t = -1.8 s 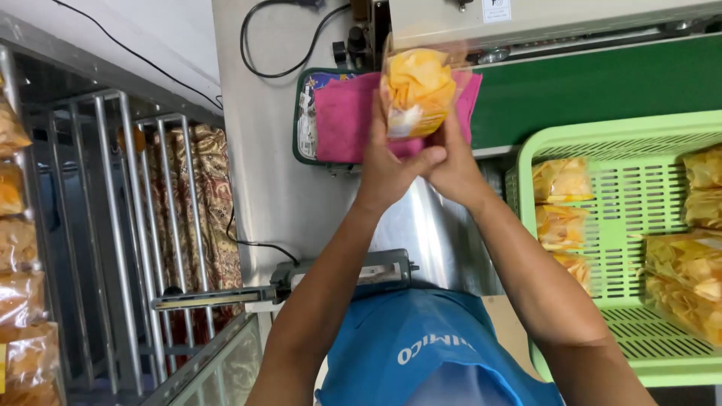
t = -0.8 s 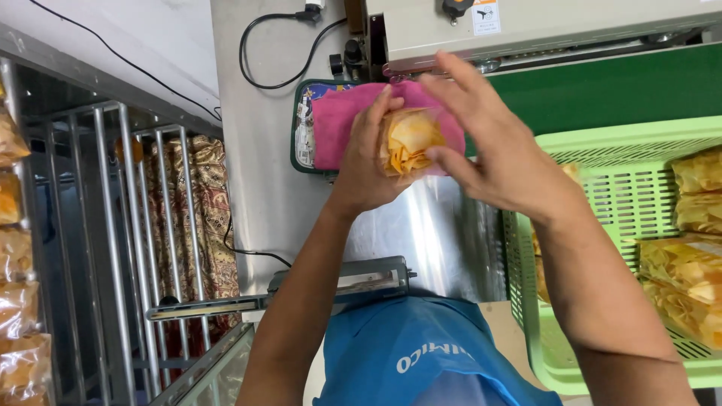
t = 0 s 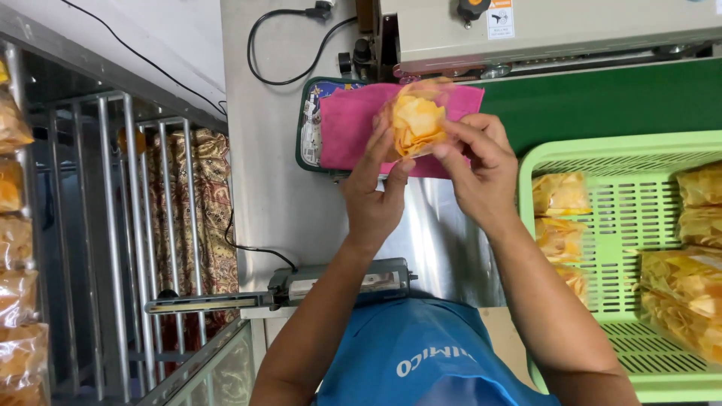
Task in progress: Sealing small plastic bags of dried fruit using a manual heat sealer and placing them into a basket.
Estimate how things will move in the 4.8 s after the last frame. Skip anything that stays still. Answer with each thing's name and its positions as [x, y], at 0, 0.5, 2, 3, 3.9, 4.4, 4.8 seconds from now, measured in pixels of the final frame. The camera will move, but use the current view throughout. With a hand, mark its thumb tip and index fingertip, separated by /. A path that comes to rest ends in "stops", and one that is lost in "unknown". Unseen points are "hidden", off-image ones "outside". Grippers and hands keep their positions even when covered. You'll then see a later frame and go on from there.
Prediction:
clear bag of chips with yellow label: [417, 124] [421, 114] [417, 140] [429, 155] [427, 153] stops
left hand: [408, 161]/[391, 130] [405, 135]/[403, 124] [417, 150]/[407, 139] [422, 137]/[417, 122] [414, 119]/[398, 109] [419, 117]/[395, 126] [422, 125]/[417, 122]
right hand: [437, 147]/[448, 116] [421, 136]/[443, 106] [423, 141]/[427, 133] [435, 150]/[441, 140] [439, 130]/[444, 123] stops

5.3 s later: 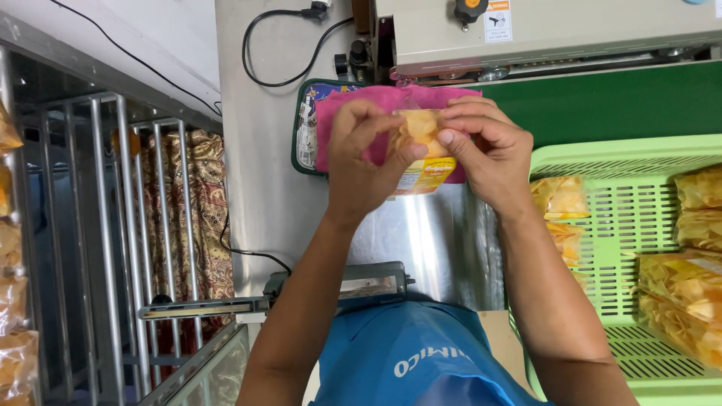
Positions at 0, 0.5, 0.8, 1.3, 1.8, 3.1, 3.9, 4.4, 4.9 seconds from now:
left hand: [422, 147]/[402, 119] [408, 149]/[408, 155] [424, 143]/[418, 142] [427, 137]/[420, 126] [425, 129]/[420, 108] [409, 129]/[399, 104] [421, 143]/[412, 129] [412, 131]/[406, 136] [418, 136]/[411, 135]
right hand: [438, 132]/[444, 125] [438, 139]/[443, 133] [445, 147]/[449, 133] [442, 139]/[447, 128] [440, 131]/[461, 80] [434, 127]/[435, 104] [424, 138]/[426, 121] [423, 138]/[422, 135] [434, 146]/[442, 115]

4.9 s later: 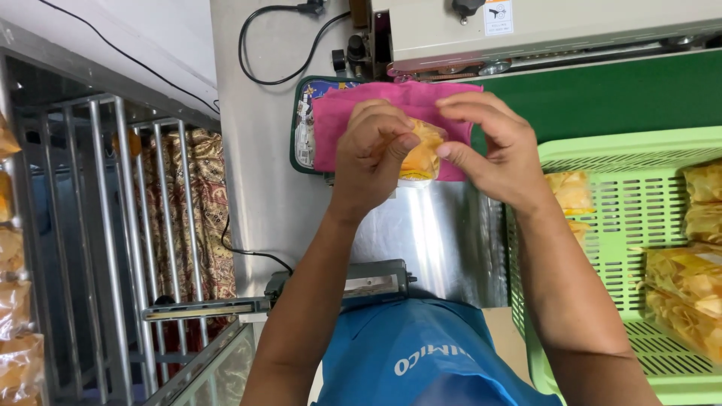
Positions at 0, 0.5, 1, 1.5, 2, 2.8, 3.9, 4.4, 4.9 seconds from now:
clear bag of chips with yellow label: [419, 152] [414, 156] [417, 156] [420, 149] [425, 149] [431, 142] [434, 145] [428, 142] [423, 140]
left hand: [416, 136]/[409, 134] [409, 136]/[405, 124] [398, 135]/[407, 120] [394, 140]/[398, 114] [420, 130]/[411, 105] [429, 142]/[420, 141] [436, 129]/[430, 126] [430, 128]/[428, 126] [422, 123]/[424, 122]
right hand: [433, 145]/[441, 113] [427, 148]/[433, 139] [438, 157]/[436, 149] [442, 143]/[440, 137] [437, 135]/[438, 131] [442, 129]/[445, 122] [435, 127]/[440, 126] [450, 130]/[446, 112] [428, 120]/[429, 110]

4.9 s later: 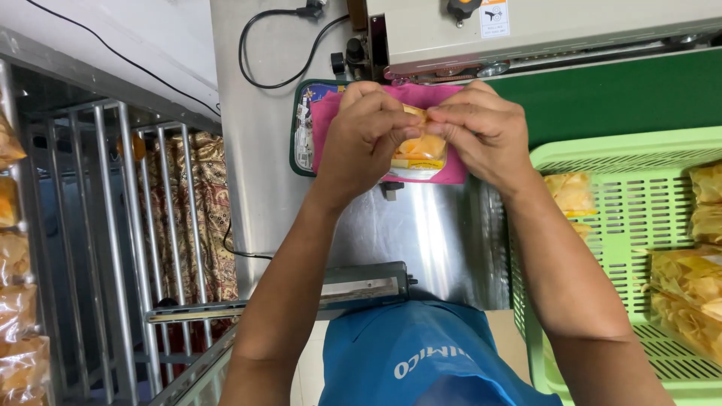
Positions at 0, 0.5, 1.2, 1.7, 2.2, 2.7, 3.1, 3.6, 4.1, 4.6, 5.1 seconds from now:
clear bag of chips with yellow label: [420, 144] [426, 148] [428, 142] [423, 144] [430, 150] [422, 171] [375, 247] [363, 245] [358, 254] stops
left hand: [418, 128]/[421, 127] [429, 132]/[422, 135] [426, 129]/[424, 121] [405, 123]/[409, 121] [408, 122]/[415, 119] [396, 154]/[403, 155] [358, 219]/[357, 219] [353, 282]/[358, 282] [351, 297]/[355, 294] [356, 305]/[355, 300] [354, 305]/[354, 297]
right hand: [425, 125]/[426, 115] [426, 137]/[426, 127] [446, 120]/[440, 125] [452, 114]/[445, 113] [457, 114]/[450, 110] [450, 154]/[449, 155] [387, 216]/[385, 217] [382, 282]/[377, 284] [374, 301]/[370, 299] [375, 302]/[373, 297] [376, 295]/[370, 295]

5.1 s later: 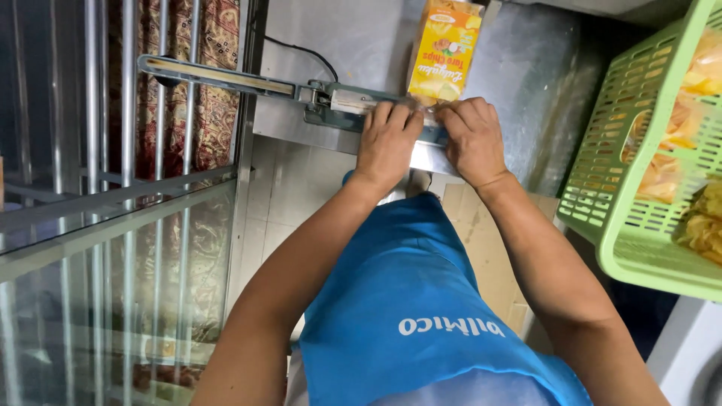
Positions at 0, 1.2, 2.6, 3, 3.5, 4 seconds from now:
clear bag of chips with yellow label: [444, 54] [482, 39] [452, 18] [453, 12] [446, 41] [446, 61]
left hand: [415, 125]/[419, 115] outside outside outside [423, 85]/[421, 88] [414, 120]/[419, 117]
right hand: [448, 117]/[438, 118] [517, 4]/outside outside outside [453, 91]/[448, 98] [441, 125]/[433, 125]

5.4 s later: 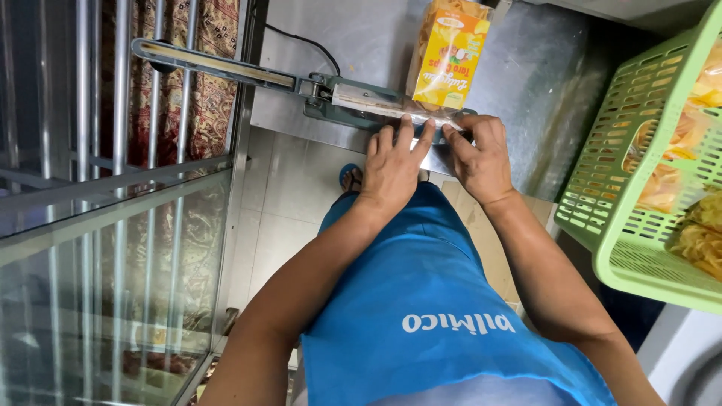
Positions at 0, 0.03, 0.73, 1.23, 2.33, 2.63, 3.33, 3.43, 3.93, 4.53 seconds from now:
blue-grey heat sealer lever arm: [217, 65] [217, 65] [217, 65] [217, 65] [396, 111] stops
left hand: [415, 153]/[431, 126] [415, 154]/[431, 126] [421, 155]/[438, 125] [421, 158]/[431, 144] [418, 157]/[441, 131] stops
right hand: [448, 134]/[446, 132] [448, 134]/[446, 132] [449, 132]/[447, 124] [279, 123]/[268, 72] [455, 84]/[469, 96] [456, 85]/[470, 97] [461, 84]/[465, 92] [462, 84]/[465, 93] [466, 85]/[467, 98] [468, 85]/[464, 100]

